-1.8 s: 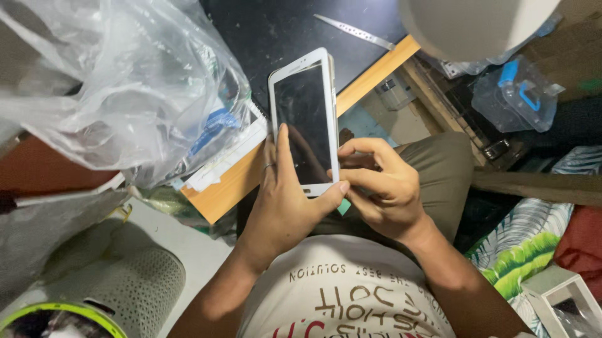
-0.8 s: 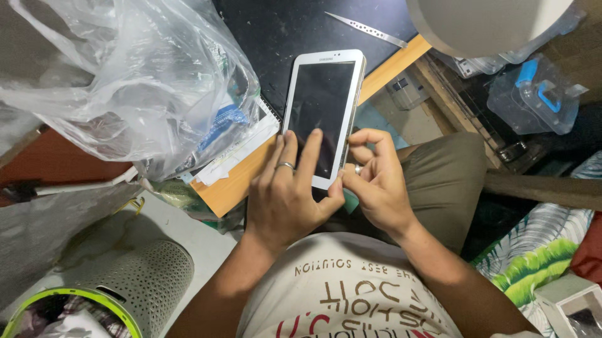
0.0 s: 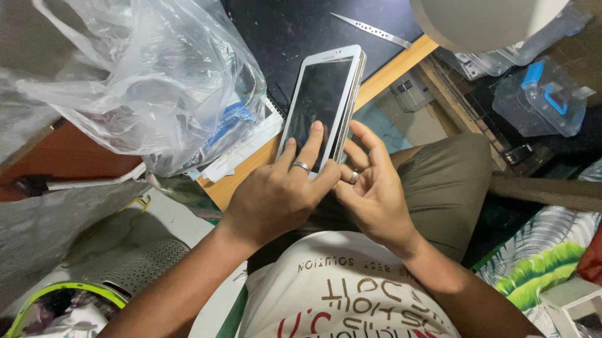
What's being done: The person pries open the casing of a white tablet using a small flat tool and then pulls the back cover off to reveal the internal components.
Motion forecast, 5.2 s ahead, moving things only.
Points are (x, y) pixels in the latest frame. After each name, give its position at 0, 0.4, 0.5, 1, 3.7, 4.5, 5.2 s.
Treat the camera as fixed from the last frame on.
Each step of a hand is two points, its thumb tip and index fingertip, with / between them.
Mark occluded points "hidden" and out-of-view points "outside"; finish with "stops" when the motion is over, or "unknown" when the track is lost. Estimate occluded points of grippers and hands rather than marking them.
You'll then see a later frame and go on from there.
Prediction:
tablet body with battery: (325, 113) (332, 118) (333, 116) (334, 118) (344, 92) (347, 82) (341, 83)
white-framed touchscreen glass: (320, 111) (326, 114) (327, 112) (329, 110) hidden (264, 20) (249, 26)
LCD panel with metal back: (323, 113) (330, 118) (331, 116) (333, 118) (344, 92) (345, 82) (339, 83)
left hand: (324, 174)/(321, 161) (325, 172)/(318, 165) (326, 171)/(318, 165) (325, 160)/(318, 157) unknown
right hand: (336, 182)/(350, 123) (322, 177)/(324, 130) (321, 175)/(324, 128) (323, 180)/(324, 137) (406, 94)/(408, 80) (396, 103)/(401, 76) (369, 121)/(398, 58)

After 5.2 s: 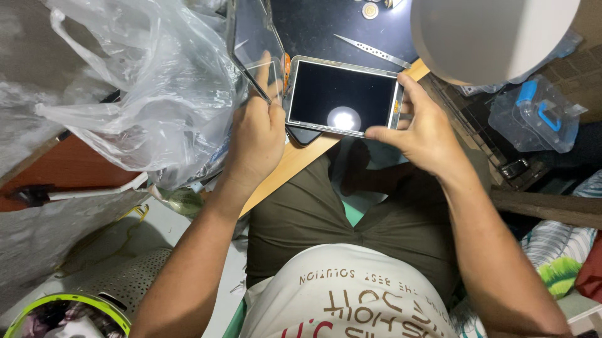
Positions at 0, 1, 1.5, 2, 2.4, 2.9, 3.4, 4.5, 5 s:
white-framed touchscreen glass: (256, 45) (263, 48) (242, 56) (253, 49) (256, 47) (266, 45) (279, 42) (285, 45) (282, 47)
metal tweezers: (373, 51) (373, 51) (373, 51) (371, 49) outside (385, 69) (334, 73) (313, 91) (315, 84)
left hand: (275, 100)/(265, 55) (285, 111)/(279, 104) (273, 113)/(253, 72) (277, 105)/(266, 72) (276, 99)/(266, 69) (286, 95)/(266, 70) (288, 91)/(275, 83) (285, 89)/(276, 85) (285, 88)/(277, 88)
right hand: (371, 137)/(401, 76) (391, 145)/(407, 110) (401, 98)/(413, 74) (403, 57)/(410, 54) (448, 32)/(443, 18) (435, 35)/(425, 50) (341, 64)/(355, 60) (318, 99)/(314, 88) (325, 89)/(324, 83)

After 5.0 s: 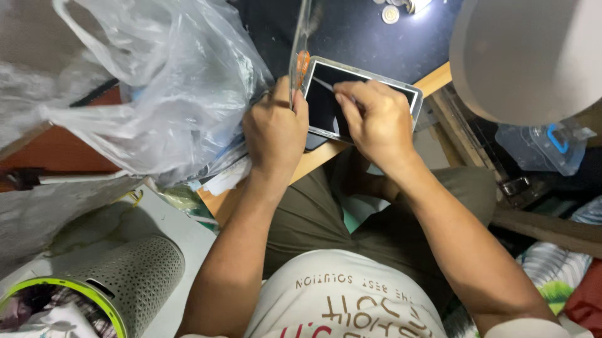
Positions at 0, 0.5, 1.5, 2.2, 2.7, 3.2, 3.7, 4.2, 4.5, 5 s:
tablet body with battery: (357, 100) (357, 100) (357, 100) (357, 100) (358, 96) (412, 110) (432, 135) (357, 143) (351, 152) (350, 156)
white-framed touchscreen glass: (300, 47) (298, 47) (283, 41) (268, 38) (250, 46) (292, 82) (334, 225) (311, 276) stops
LCD panel with metal back: (356, 100) (356, 100) (356, 100) (356, 100) (357, 96) (415, 110) (433, 135) (357, 144) (351, 151) (351, 155)
metal tweezers: (331, 88) (326, 96) (328, 81) (366, 60) (394, 44) stops
left hand: (299, 90)/(291, 90) (298, 90)/(292, 87) (293, 87)/(287, 85) (297, 83)/(290, 80) (282, 82)/(275, 59) (319, 113)/(319, 89) (246, 201)/(327, 185) (304, 140)/(375, 145) (299, 155)/(368, 156) (304, 159)/(367, 152)
right hand: (341, 95)/(341, 89) (329, 101)/(330, 93) (333, 87)/(332, 80) (402, 41)/(402, 41) (407, 83)/(408, 88) (463, 100)/(472, 78) (483, 82)/(478, 83) (378, 80)/(363, 77) (400, 114)/(408, 102) (377, 131)/(386, 111)

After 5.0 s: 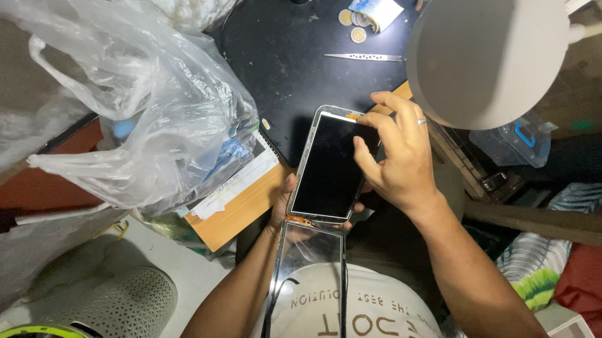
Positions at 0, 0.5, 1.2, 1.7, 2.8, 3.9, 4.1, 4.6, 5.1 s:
white-framed touchscreen glass: (306, 286) (307, 288) (311, 287) (316, 288) (318, 285) (320, 286) (320, 285) (320, 287) (303, 288)
LCD panel with metal back: (334, 165) (334, 165) (334, 165) (333, 166) (337, 164) (333, 172) (334, 172) (345, 170) (349, 167)
left hand: (289, 173)/(351, 161) (293, 173)/(345, 162) (295, 174)/(341, 169) (296, 175)/(337, 174) (299, 174)/(344, 167) (301, 182)/(346, 173) (301, 181)/(345, 171) (295, 174)/(349, 162) (292, 168)/(351, 163)
right hand: (357, 140)/(364, 120) (345, 144)/(364, 122) (329, 160)/(357, 125) (317, 154)/(337, 118) (343, 149)/(351, 126) (321, 146)/(347, 125) (323, 149)/(350, 127) (359, 144)/(364, 129) (373, 128)/(368, 123)

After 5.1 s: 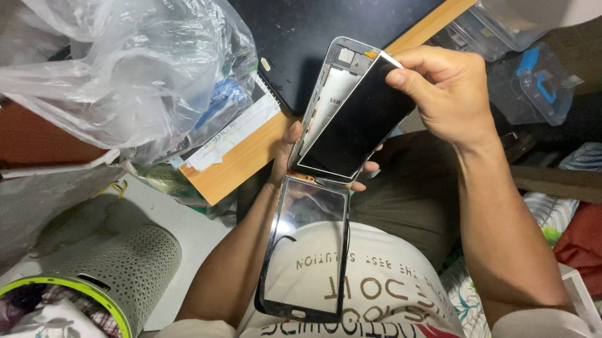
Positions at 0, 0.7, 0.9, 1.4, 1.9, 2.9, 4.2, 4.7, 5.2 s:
tablet body with battery: (337, 111) (339, 115) (335, 109) (332, 105) (328, 108) (333, 157) (337, 153) (337, 151) (351, 113)
white-framed touchscreen glass: (306, 249) (324, 250) (327, 252) (324, 252) (317, 253) (294, 264) (313, 268) (301, 274) (307, 258)
LCD panel with metal back: (359, 118) (367, 121) (382, 118) (405, 119) (400, 117) (345, 27) (334, 5) (301, 20) (299, 22)
left hand: (294, 121)/(360, 117) (304, 124)/(357, 119) (296, 118)/(352, 114) (284, 116)/(340, 110) (279, 117)/(342, 106) (286, 144)/(351, 147) (296, 148)/(350, 156) (287, 146)/(350, 151) (294, 113)/(369, 117)
right hand: (389, 72)/(383, 67) (358, 95)/(383, 58) (382, 86)/(393, 50) (440, 78)/(428, 53) (443, 81)/(429, 68) outside outside outside (408, 132)/(416, 122)

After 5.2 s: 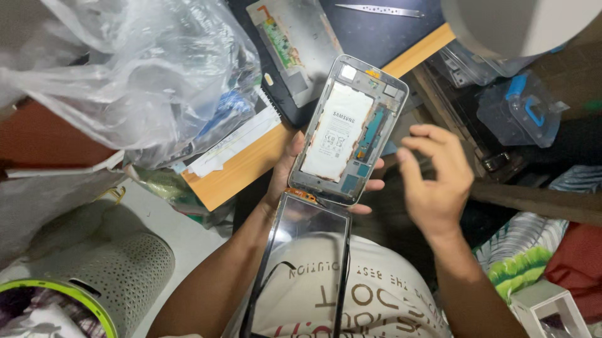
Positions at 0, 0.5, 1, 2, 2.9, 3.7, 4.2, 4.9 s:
tablet body with battery: (348, 131) (361, 128) (367, 132) (366, 153) (367, 159) (370, 168) (364, 171) (358, 171)
white-framed touchscreen glass: (301, 270) (315, 259) (314, 259) (357, 279) (369, 284) (425, 289) (425, 288) (415, 286)
left hand: (293, 129)/(365, 135) (309, 126)/(368, 132) (313, 124)/(381, 138) (342, 163)/(352, 151) (335, 158)/(344, 110) (346, 175)/(350, 104) (338, 161)/(347, 103) (333, 137)/(344, 110)
right hand: (401, 150)/(409, 142) (374, 149)/(388, 130) (406, 131)/(425, 101) (376, 141)/(373, 126) (372, 142)/(373, 125) (371, 150)/(364, 124) (366, 149)/(352, 128) (359, 150)/(350, 129)

